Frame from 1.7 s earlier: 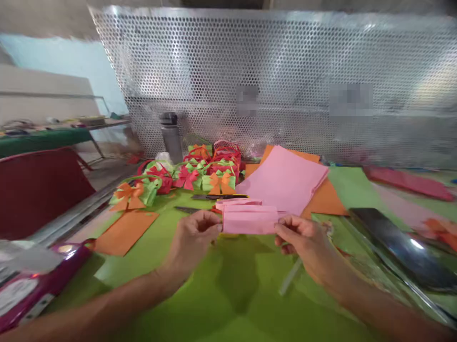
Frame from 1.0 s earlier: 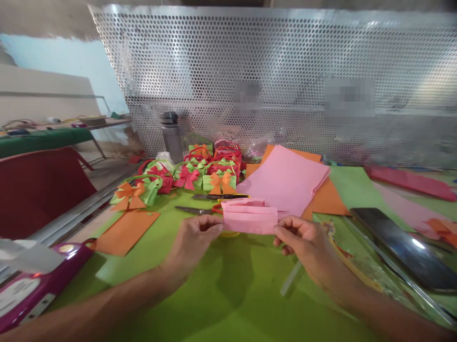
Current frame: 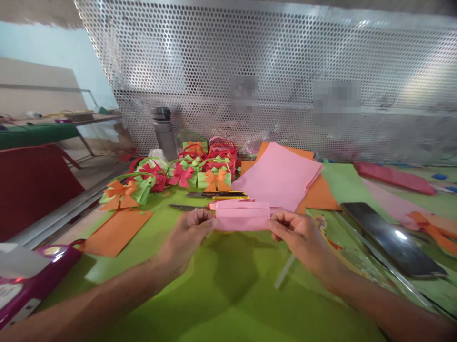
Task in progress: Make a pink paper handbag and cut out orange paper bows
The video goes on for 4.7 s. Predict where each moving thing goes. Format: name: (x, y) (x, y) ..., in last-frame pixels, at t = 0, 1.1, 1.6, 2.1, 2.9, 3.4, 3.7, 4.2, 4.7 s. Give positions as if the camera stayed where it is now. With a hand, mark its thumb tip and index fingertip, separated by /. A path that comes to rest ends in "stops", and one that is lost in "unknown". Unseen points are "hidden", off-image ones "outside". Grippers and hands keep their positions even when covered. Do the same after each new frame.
pink paper handbag: (243, 217) (243, 216) (242, 216) (244, 218) (248, 217) (249, 219) (249, 221) (254, 216) (255, 216)
left hand: (221, 221)/(214, 229) (225, 222)/(217, 228) (223, 220)/(215, 224) (223, 219)/(215, 224) (238, 217)/(234, 196) (240, 220)/(238, 202) (241, 221)/(239, 204) (227, 216)/(218, 210) (224, 218)/(232, 229)
right hand: (268, 222)/(276, 235) (267, 222)/(274, 232) (267, 226)/(273, 236) (262, 240)/(263, 204) (265, 222)/(261, 208) (266, 222)/(261, 208) (259, 224)/(259, 209) (272, 211)/(264, 208) (273, 226)/(273, 204)

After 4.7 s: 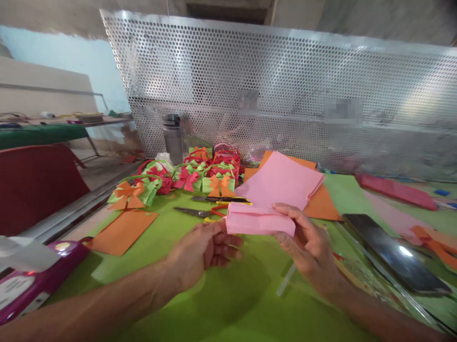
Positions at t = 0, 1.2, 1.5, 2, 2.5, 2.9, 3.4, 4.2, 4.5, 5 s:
pink paper handbag: (259, 221) (255, 242) (255, 243) (256, 247) (256, 247) (256, 249) (261, 251) (259, 260) (258, 263) (259, 249)
left hand: (229, 222)/(237, 233) (251, 233)/(249, 228) (255, 244)/(252, 223) unknown
right hand: (278, 231)/(277, 210) (269, 242)/(253, 225) (272, 241)/(251, 219) (277, 236)/(254, 212) (281, 239)/(258, 213) (277, 232)/(259, 222) (282, 237)/(261, 227) (276, 240)/(259, 233) (277, 240)/(256, 227) (278, 234)/(262, 224)

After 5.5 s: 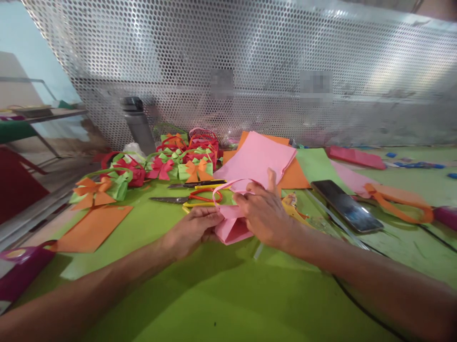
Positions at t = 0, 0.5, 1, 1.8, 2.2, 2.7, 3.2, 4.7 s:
pink paper handbag: (233, 224) (233, 222) (233, 221) (224, 216) (225, 218) (227, 218) (227, 218) (224, 223)
left hand: (230, 216)/(234, 216) (228, 215)/(230, 214) (229, 214)/(231, 214) (215, 211)/(221, 210) (215, 214)/(221, 205) (215, 215)/(225, 205) unknown
right hand: (252, 208)/(237, 201) (254, 208)/(241, 199) (254, 207)/(242, 204) (240, 216)/(232, 206) (237, 218)/(234, 206) (237, 216)/(232, 197) (238, 216)/(233, 204) (239, 218)/(230, 216)

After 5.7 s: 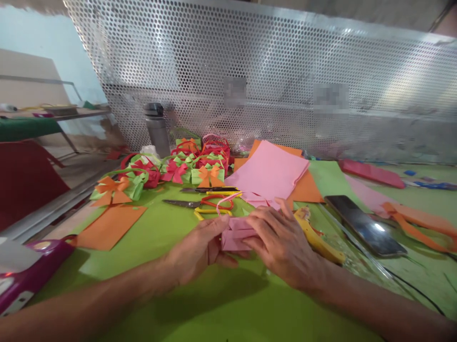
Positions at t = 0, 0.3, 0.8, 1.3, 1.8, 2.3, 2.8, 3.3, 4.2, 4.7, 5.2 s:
pink paper handbag: (239, 234) (237, 237) (243, 240) (245, 238) (239, 235) (234, 229) (243, 217) (242, 230) (241, 224) (234, 230) (233, 233)
left hand: (231, 217)/(247, 230) (234, 220)/(249, 233) (245, 224)/(252, 235) (248, 226)/(256, 231) (241, 222)/(248, 224) (221, 211)/(239, 220) (232, 237)/(224, 219) (234, 238)/(238, 212) (231, 241)/(234, 206) (233, 245)/(235, 215) (230, 249)/(237, 215)
right hand: (248, 235)/(245, 225) (243, 239)/(243, 231) (250, 227)/(254, 237) (257, 225)/(257, 237) (245, 243)/(244, 227) (251, 233)/(244, 209) (256, 222)/(253, 202) (243, 236)/(243, 209) (247, 244)/(258, 199) (243, 270)/(244, 223) (239, 268)/(238, 228)

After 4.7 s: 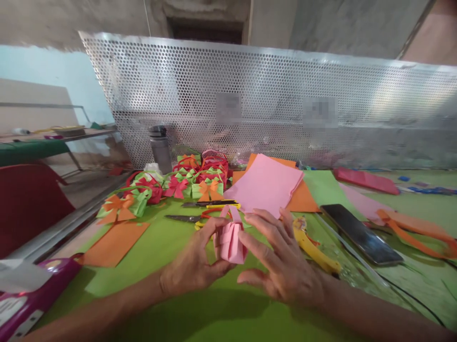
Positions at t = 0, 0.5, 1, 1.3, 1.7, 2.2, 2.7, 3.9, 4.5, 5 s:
pink paper handbag: (231, 241) (231, 245) (231, 246) (231, 245) (231, 245) (229, 244) (231, 244) (239, 245) (243, 246) (234, 213)
left hand: (232, 257)/(232, 228) (229, 261)/(235, 227) (228, 262)/(232, 227) (228, 262)/(232, 227) (232, 261)/(235, 228) (233, 260)/(235, 227) (232, 262)/(234, 227) (231, 250)/(235, 238) (234, 253)/(240, 235) (227, 234)/(223, 204)
right hand: (240, 280)/(240, 234) (237, 279)/(235, 239) (239, 270)/(234, 239) (239, 271)/(233, 243) (243, 271)/(235, 252) (241, 276)/(233, 263) (238, 287)/(236, 238) (241, 251)/(238, 227) (243, 255)/(239, 229) (242, 240)/(240, 223)

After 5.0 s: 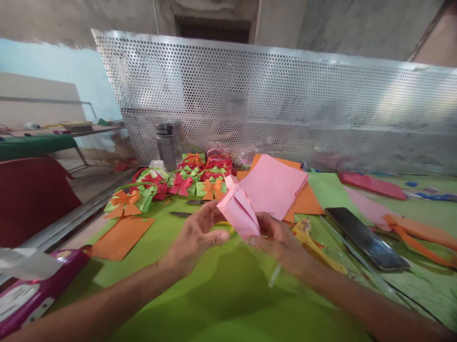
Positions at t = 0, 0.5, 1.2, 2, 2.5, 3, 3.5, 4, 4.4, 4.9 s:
pink paper handbag: (239, 212) (230, 221) (233, 223) (245, 237) (245, 237) (246, 237) (247, 238) (247, 236) (246, 243) (242, 246)
left hand: (233, 232)/(229, 203) (247, 245)/(242, 235) (247, 236)/(241, 211) (247, 261)/(244, 216) (239, 265)/(241, 226) (239, 265)/(244, 228) (241, 266)/(245, 229) (236, 256)/(240, 221) (237, 257)/(244, 228) (230, 249)/(243, 231)
right hand: (247, 239)/(244, 221) (239, 261)/(230, 239) unknown

